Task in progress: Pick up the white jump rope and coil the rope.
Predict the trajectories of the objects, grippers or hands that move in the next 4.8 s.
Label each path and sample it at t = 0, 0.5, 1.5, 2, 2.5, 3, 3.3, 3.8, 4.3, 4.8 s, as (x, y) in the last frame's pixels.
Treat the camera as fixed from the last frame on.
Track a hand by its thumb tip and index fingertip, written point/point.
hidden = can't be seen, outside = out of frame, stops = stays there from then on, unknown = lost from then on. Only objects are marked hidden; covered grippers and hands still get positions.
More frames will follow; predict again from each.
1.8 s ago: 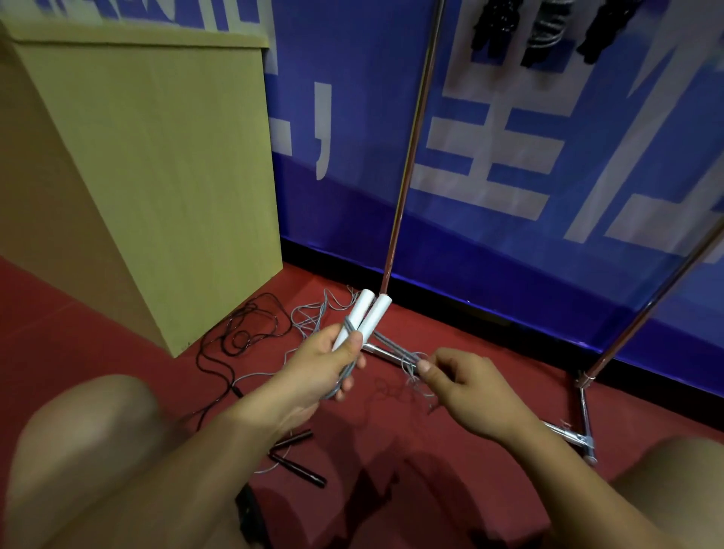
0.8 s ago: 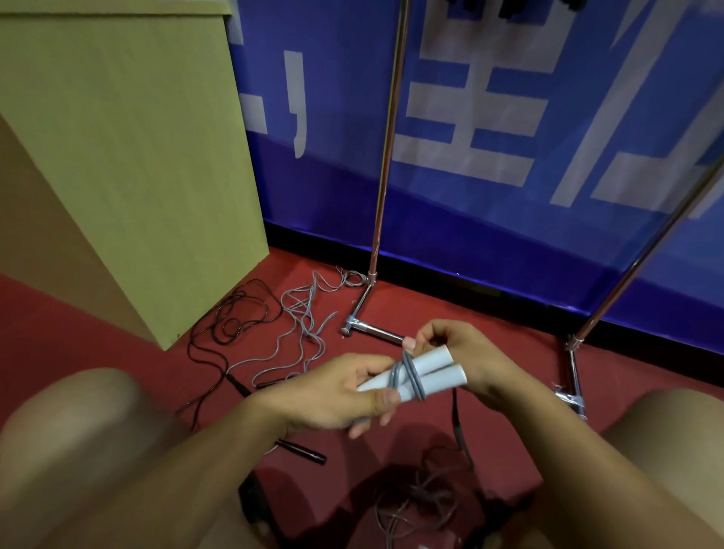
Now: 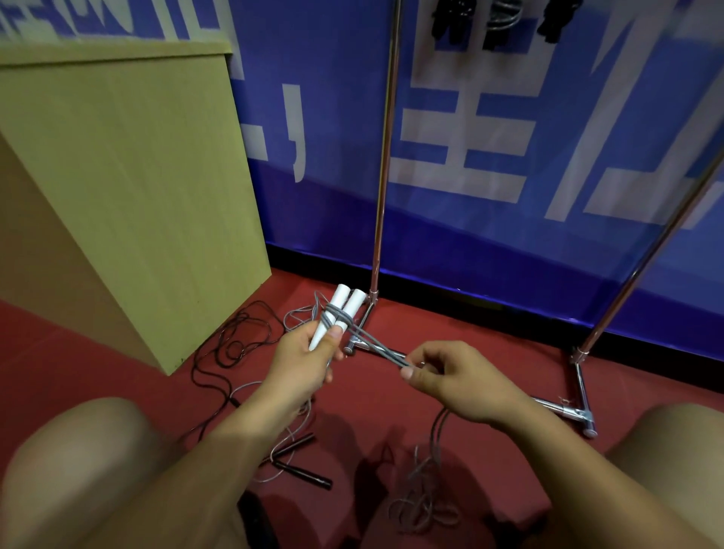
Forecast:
white-handled jump rope: (337, 317) (389, 393) (358, 327) (358, 349) (409, 422) (406, 383) (394, 365) (367, 327) (357, 342) (419, 422)
left hand: (338, 326)/(344, 337) (384, 405)/(377, 409) (359, 337)/(366, 349) (353, 357)/(356, 367) (401, 430)/(392, 438) (398, 388)/(410, 396) (378, 366)/(401, 374) (364, 345)/(362, 352) (352, 359)/(352, 366) (401, 435)/(392, 433)
right hand: (401, 370)/(408, 377) (416, 353)/(415, 365) (397, 358)/(410, 366) (410, 369)/(415, 371) (399, 367)/(406, 367) (402, 346)/(403, 378) (413, 366)/(409, 378) (382, 394)/(377, 376) (407, 364)/(410, 374) (409, 357)/(431, 363)

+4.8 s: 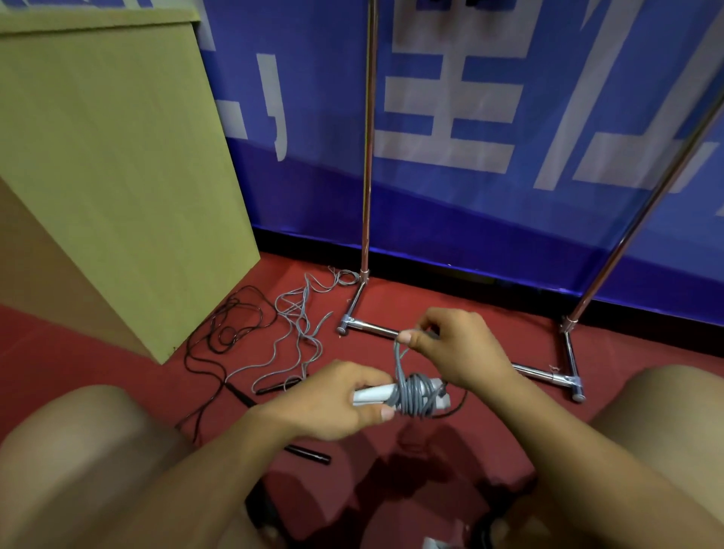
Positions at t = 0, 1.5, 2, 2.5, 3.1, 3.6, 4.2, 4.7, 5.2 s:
white-handled jump rope: (409, 396) (330, 289) (322, 288) (383, 363) (427, 406) (375, 309) (326, 293) (367, 341) (413, 397)
left hand: (392, 409)/(383, 408) (330, 308)/(330, 309) (318, 306)/(315, 300) (370, 374)/(363, 368) (398, 419)/(397, 413) (364, 330)/(369, 327) (323, 309)/(318, 311) (355, 356)/(348, 352) (387, 405)/(388, 397)
right hand: (398, 333)/(420, 337) (391, 339)/(384, 350) (390, 337)/(387, 364) (402, 324)/(403, 320) (402, 331)/(420, 327) (384, 351)/(403, 364) (390, 349)/(400, 350) (395, 327)/(398, 338) (392, 325)/(418, 333)

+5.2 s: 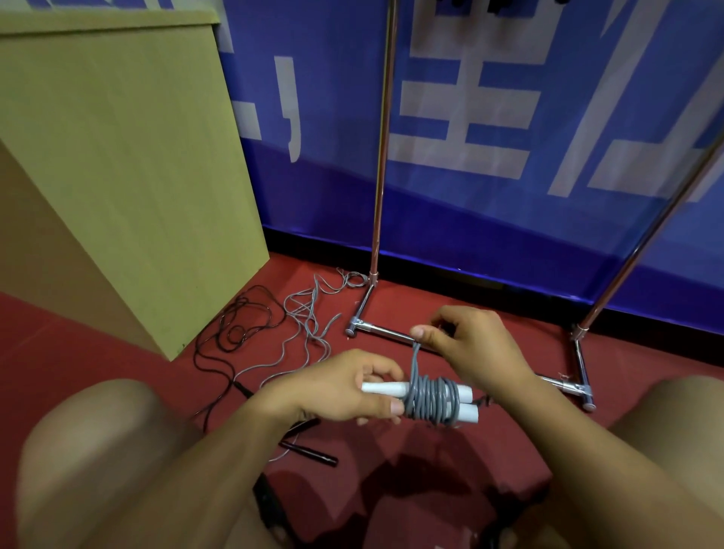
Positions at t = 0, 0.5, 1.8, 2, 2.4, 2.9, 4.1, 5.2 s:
white-handled jump rope: (430, 401) (431, 353) (367, 307) (366, 305) (379, 332) (427, 411) (389, 305) (362, 303)
left hand: (404, 407)/(405, 400) (402, 373)/(421, 360) (358, 325)/(349, 327) (356, 323)/(344, 325) (365, 345)/(353, 341) (406, 413)/(412, 399) (374, 330)/(371, 334) (351, 322)/(343, 326)
right hand: (410, 327)/(434, 337) (428, 343)/(435, 350) (405, 355)/(422, 366) (402, 348)/(426, 361) (410, 364)/(419, 363) (394, 357)/(405, 347) (389, 360)/(401, 364) (404, 358)/(425, 387)

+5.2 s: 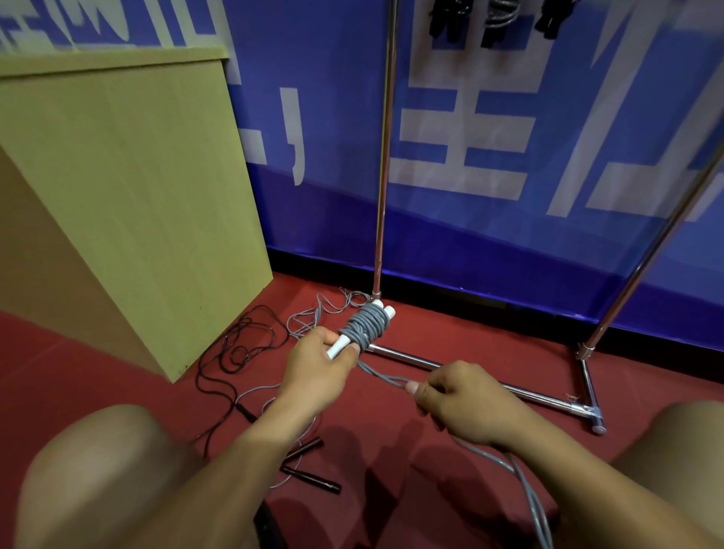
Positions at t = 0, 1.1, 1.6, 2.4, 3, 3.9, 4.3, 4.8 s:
white-handled jump rope: (364, 326) (429, 429) (444, 403) (379, 329) (380, 341) (422, 405) (441, 415) (419, 341)
left hand: (354, 344)/(345, 349) (397, 422)/(393, 421) (405, 404)/(408, 404) (364, 345)/(361, 353) (364, 354)/(354, 356) (398, 397)/(397, 395) (406, 396)/(407, 397) (383, 344)/(389, 350)
right hand: (406, 382)/(428, 411) (410, 361)/(423, 356) (419, 354)/(429, 351) (387, 403)/(395, 401) (408, 410)/(421, 417) (419, 353)/(422, 356) (415, 354)/(435, 358) (413, 368)/(416, 385)

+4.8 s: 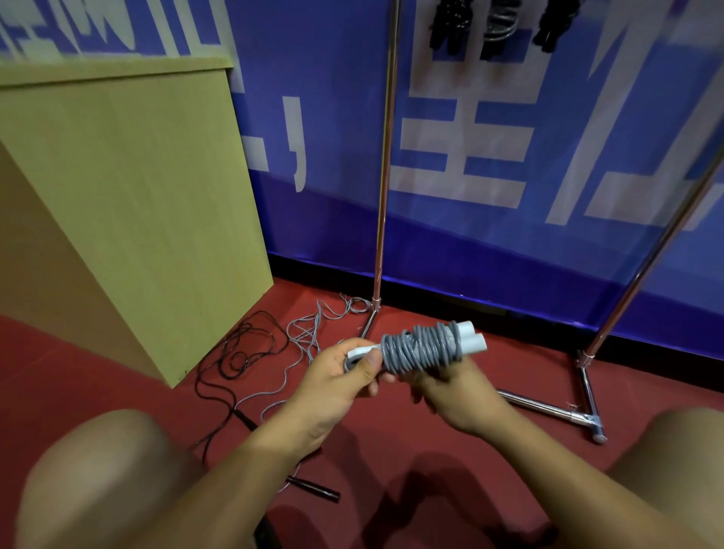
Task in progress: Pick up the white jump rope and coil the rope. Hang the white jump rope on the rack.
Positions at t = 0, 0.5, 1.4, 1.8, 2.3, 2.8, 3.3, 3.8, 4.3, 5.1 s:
white-handled jump rope: (419, 348) (398, 371) (408, 404) (418, 436) (402, 428) (377, 426) (372, 434) (378, 431) (374, 424) (454, 260)
left hand: (382, 350)/(389, 356) (378, 360)/(367, 366) (394, 378)/(379, 387) (407, 402)/(392, 405) (385, 347)/(412, 365) (414, 377)/(410, 363) (407, 415)/(414, 378) (411, 386)/(421, 376) (410, 360)/(403, 376) (487, 227)/(487, 237)
right hand: (412, 375)/(416, 392) (386, 419)/(389, 417) (409, 363)/(414, 386) (412, 378)/(408, 367) (403, 368)/(405, 346) (400, 372)/(399, 353) (395, 381)/(395, 350) (400, 373)/(417, 374) (408, 354)/(392, 351) (514, 187)/(504, 200)

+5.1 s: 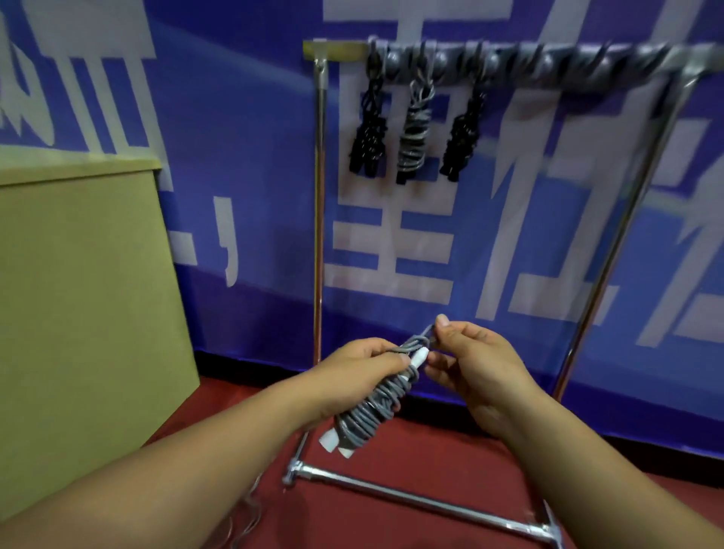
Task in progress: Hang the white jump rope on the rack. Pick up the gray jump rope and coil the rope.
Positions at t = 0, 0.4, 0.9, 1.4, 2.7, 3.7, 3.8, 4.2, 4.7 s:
white-handled jump rope: (377, 400) (462, 263) (517, 133) (514, 143) stops
gray jump rope with black handles: outside outside outside outside outside outside outside (316, 542) (305, 534)
left hand: (409, 359)/(411, 369) (489, 200)/(493, 218) (535, 55)/(535, 84) (483, 207)/(473, 223) outside outside outside outside outside
right hand: (432, 317)/(425, 329) (520, 184)/(518, 176) (557, 58)/(549, 33) (501, 207)/(499, 206) outside outside outside (318, 495)/(307, 492) (311, 511)/outside

